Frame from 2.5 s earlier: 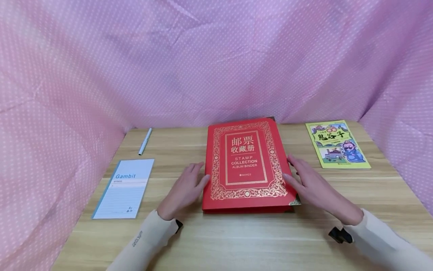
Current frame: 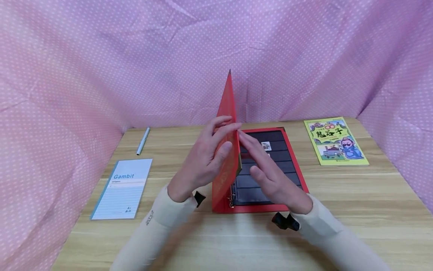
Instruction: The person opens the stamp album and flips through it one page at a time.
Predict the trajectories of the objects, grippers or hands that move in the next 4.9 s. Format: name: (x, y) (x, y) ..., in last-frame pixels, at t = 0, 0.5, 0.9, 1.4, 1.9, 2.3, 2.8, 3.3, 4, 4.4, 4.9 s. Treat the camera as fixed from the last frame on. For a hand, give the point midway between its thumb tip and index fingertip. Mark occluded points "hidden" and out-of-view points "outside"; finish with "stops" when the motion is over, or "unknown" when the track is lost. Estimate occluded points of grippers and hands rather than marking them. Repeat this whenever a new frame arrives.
red stamp album binder: (247, 164) (237, 166) (226, 166) (235, 164) stops
left hand: (236, 136) (180, 135) (140, 141) (148, 162) (168, 182) (175, 187) stops
right hand: (243, 151) (259, 173) (280, 185) (294, 180) (295, 181) (298, 180) (302, 177) (303, 171) (299, 168) (296, 165) (291, 156)

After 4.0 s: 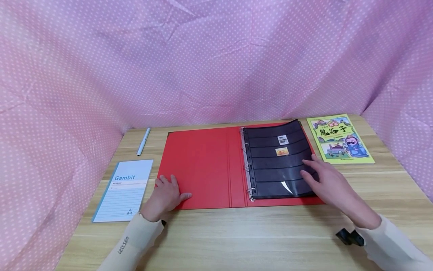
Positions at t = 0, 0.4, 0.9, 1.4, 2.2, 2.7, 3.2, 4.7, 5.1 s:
left hand: (177, 191) (177, 191) (177, 191) (177, 191) (176, 192) (175, 167) (204, 173) (202, 178) (200, 179)
right hand: (303, 168) (300, 165) (296, 156) (292, 147) (257, 157) (241, 181) (242, 186) (239, 175) (237, 174)

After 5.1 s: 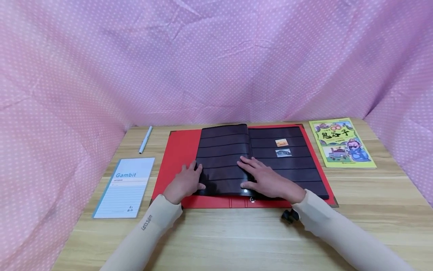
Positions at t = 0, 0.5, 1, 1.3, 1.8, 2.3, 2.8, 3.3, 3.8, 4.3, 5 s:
right hand: (238, 174) (242, 168) (260, 166) (296, 181) (308, 182) (309, 177) (292, 179) (290, 171) (290, 157) (275, 157) (251, 169)

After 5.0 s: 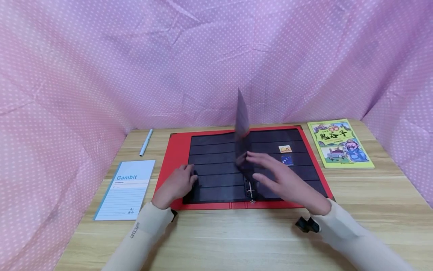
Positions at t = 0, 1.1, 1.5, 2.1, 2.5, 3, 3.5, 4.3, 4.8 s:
left hand: (193, 174) (205, 175) (205, 176) (204, 176) (203, 177) (199, 177) (192, 178) stops
right hand: (249, 169) (243, 190) (252, 177) (252, 178) (251, 177) (246, 177) (239, 177) (287, 179) (304, 187)

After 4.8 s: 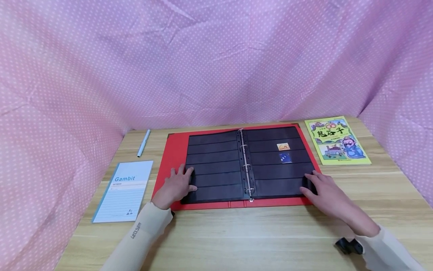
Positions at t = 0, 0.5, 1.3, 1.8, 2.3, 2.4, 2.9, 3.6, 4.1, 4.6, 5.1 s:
right hand: (302, 185) (304, 181) (298, 174) (283, 175) (278, 166) (280, 162) (280, 151) (259, 154) (242, 177) unknown

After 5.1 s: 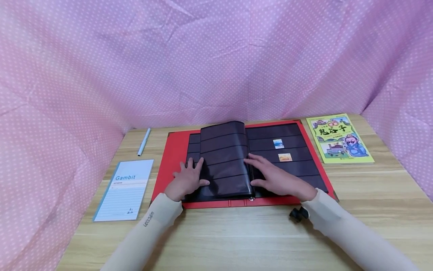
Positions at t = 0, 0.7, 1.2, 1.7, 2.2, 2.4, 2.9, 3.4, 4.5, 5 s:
left hand: (203, 172) (202, 172) (196, 173) (196, 175) (197, 175) (197, 175) (192, 180) stops
right hand: (246, 174) (246, 170) (237, 171) (236, 171) (237, 168) (237, 168) (236, 166) (279, 169) (304, 180) (305, 175)

